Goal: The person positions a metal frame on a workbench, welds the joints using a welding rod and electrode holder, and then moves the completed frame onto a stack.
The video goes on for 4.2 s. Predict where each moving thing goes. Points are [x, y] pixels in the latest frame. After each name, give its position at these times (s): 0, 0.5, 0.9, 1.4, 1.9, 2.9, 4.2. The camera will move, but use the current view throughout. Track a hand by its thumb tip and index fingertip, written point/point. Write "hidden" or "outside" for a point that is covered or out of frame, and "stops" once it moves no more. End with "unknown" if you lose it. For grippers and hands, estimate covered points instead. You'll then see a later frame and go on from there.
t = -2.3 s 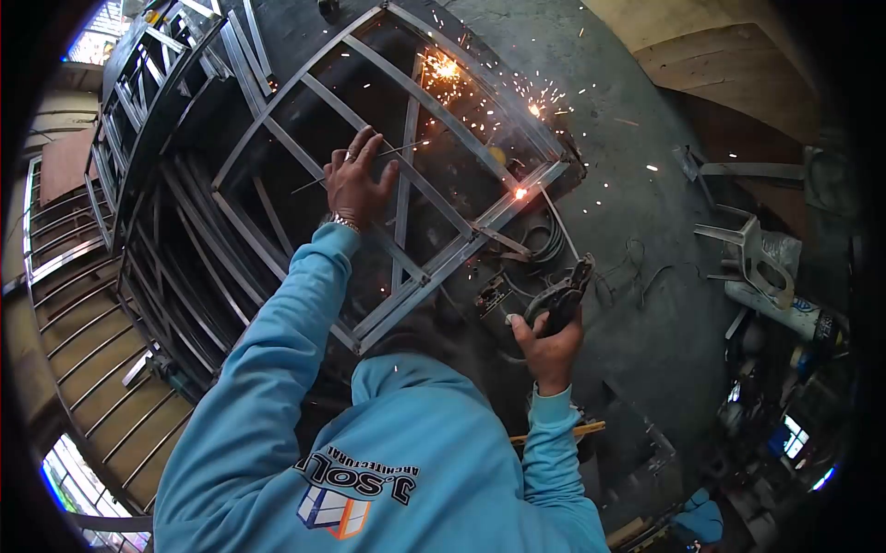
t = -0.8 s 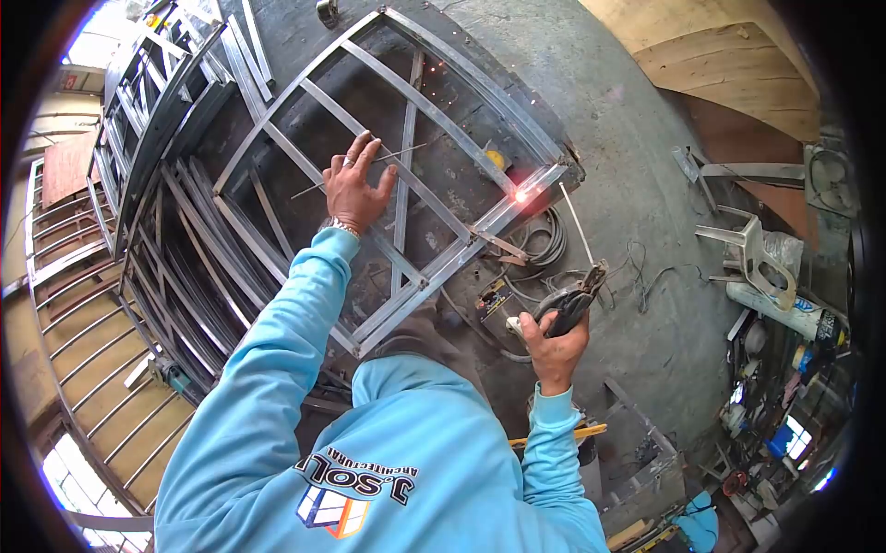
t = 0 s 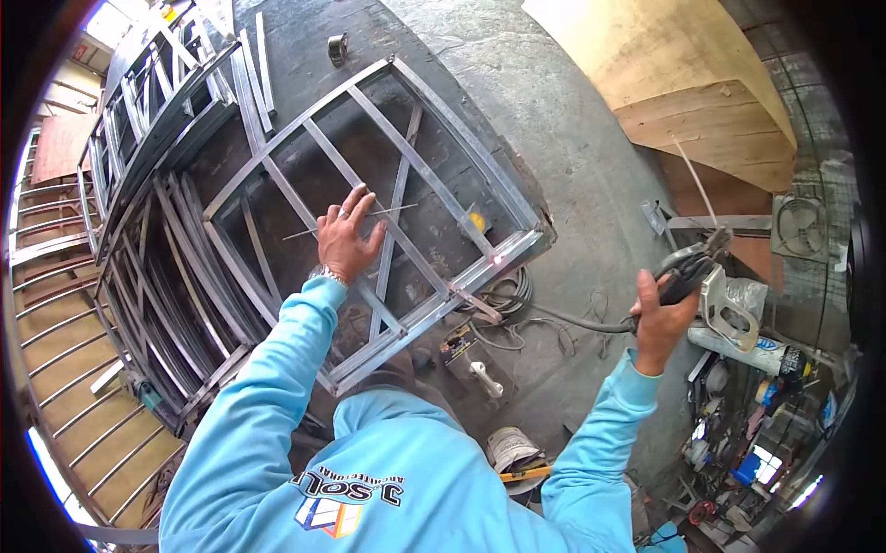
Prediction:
black electrode holder with clamped rod: [687, 276] [688, 139] [420, 98] [389, 112] [388, 113] [394, 107] [397, 105]
right hand: [634, 274]/[664, 269] [625, 170]/[663, 130] [386, 139]/[420, 114] [364, 150]/[393, 131] [365, 155]/[391, 131] [366, 145]/[396, 127] [367, 142]/[398, 123]

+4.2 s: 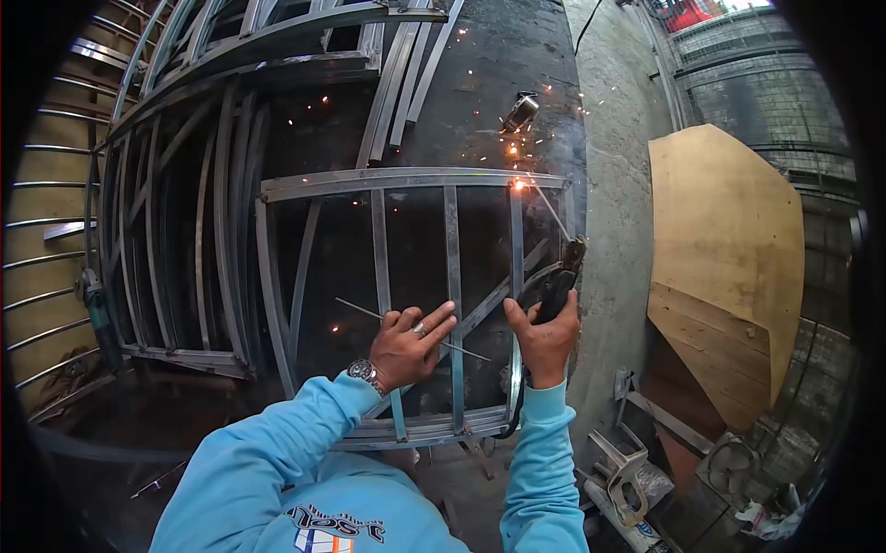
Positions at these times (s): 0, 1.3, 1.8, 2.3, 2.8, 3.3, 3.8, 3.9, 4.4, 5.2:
black electrode holder with clamped rod: [559, 285] [550, 281] [546, 279] [594, 301] [502, 280] [497, 278] [504, 282] stops
right hand: [509, 297]/[544, 296] [501, 298]/[536, 294] [496, 298]/[532, 291] [521, 317]/[568, 297] [452, 311]/[491, 301] [445, 309]/[484, 294] [451, 308]/[488, 298] [454, 307]/[491, 299] [450, 307]/[487, 299] [455, 305]/[494, 293]

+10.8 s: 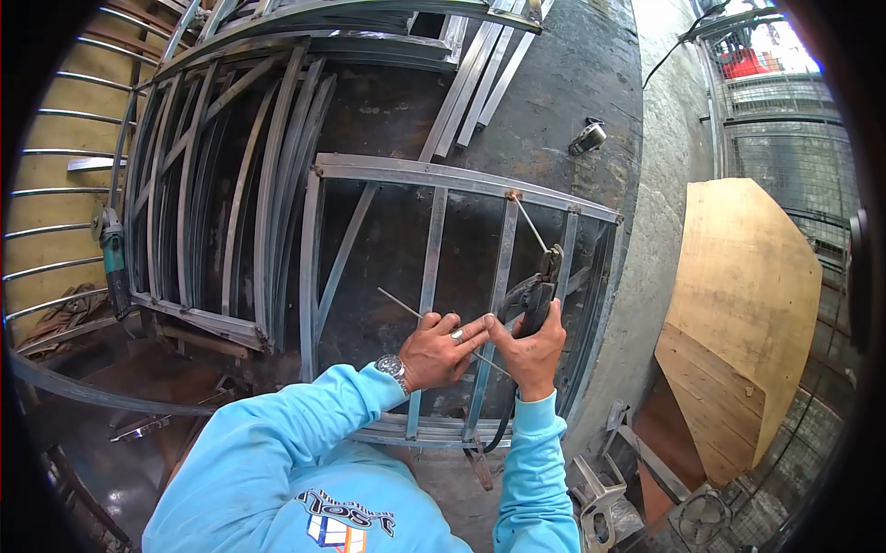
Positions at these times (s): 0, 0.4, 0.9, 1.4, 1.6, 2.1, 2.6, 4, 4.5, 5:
black electrode holder with clamped rod: [543, 294] [541, 297] [547, 299] [631, 398] [631, 481] outside outside [434, 285] [442, 290] [445, 303]
spare welding rod: [444, 330] [443, 330] [443, 331] [449, 331] [449, 329] [336, 384] [314, 292] [317, 276] stops
left hand: [464, 353]/[486, 329] [466, 349]/[480, 334] [463, 352]/[485, 332] [463, 348]/[487, 330] [466, 349]/[489, 330] [348, 392]/[351, 381] [336, 312]/[338, 303] [340, 298]/[347, 285] stops
right hand: [491, 314]/[529, 309] [490, 317]/[527, 313] [493, 315]/[529, 315] [594, 398]/[614, 390] [606, 476]/[619, 467] outside/[524, 542] outside [375, 294]/[419, 301] [380, 296]/[425, 303] [379, 301]/[429, 309]

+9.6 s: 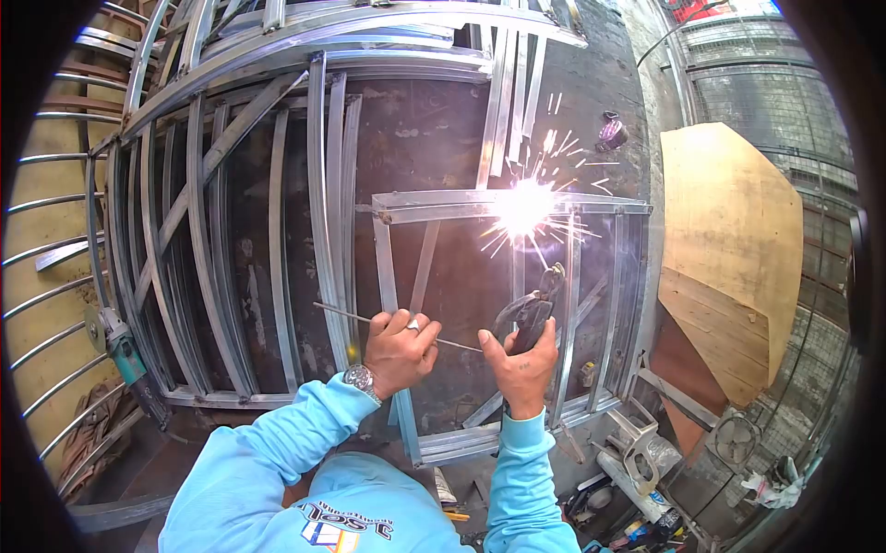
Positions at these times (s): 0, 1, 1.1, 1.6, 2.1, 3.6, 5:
black electrode holder with clamped rod: [537, 314] [539, 315] [540, 314] [616, 431] outside [679, 469] [661, 274]
spare welding rod: [399, 328] [398, 327] [399, 327] [403, 324] [418, 358] [551, 337] [535, 328]
left hand: [428, 341]/[436, 328] [428, 342]/[434, 329] [428, 342]/[434, 330] [429, 338]/[435, 326] [444, 366]/[442, 357] [558, 351]/[575, 333] [543, 352]/[566, 326]
right hand: [482, 330]/[521, 325] [485, 330]/[521, 322] [484, 331]/[521, 324] [567, 441]/[599, 425] outside/[572, 543] [661, 471]/[676, 456] [635, 281]/[651, 282]

